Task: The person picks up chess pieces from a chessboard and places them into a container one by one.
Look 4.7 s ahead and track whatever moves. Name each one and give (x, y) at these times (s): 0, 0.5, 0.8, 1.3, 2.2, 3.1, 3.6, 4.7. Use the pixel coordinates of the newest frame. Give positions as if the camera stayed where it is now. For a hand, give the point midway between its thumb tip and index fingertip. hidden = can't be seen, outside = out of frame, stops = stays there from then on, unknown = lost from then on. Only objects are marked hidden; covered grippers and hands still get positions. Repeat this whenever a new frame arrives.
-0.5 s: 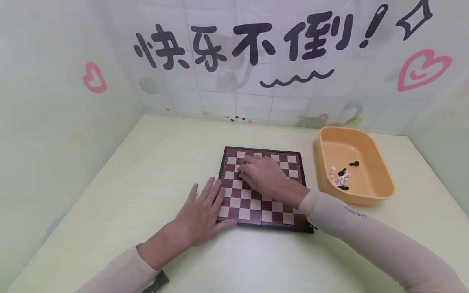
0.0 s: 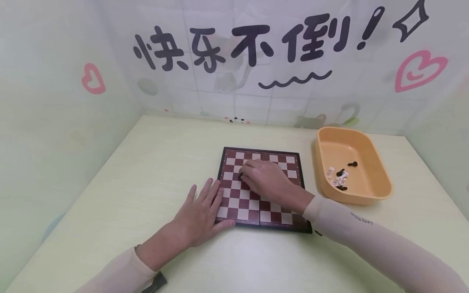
small black chess piece: (240, 177) (246, 181) (249, 182) (265, 178) (282, 181) (297, 186) (306, 182) (338, 167)
right hand: (234, 176) (239, 180) (243, 180) (258, 176) (275, 181) (291, 185) (301, 184) (335, 168)

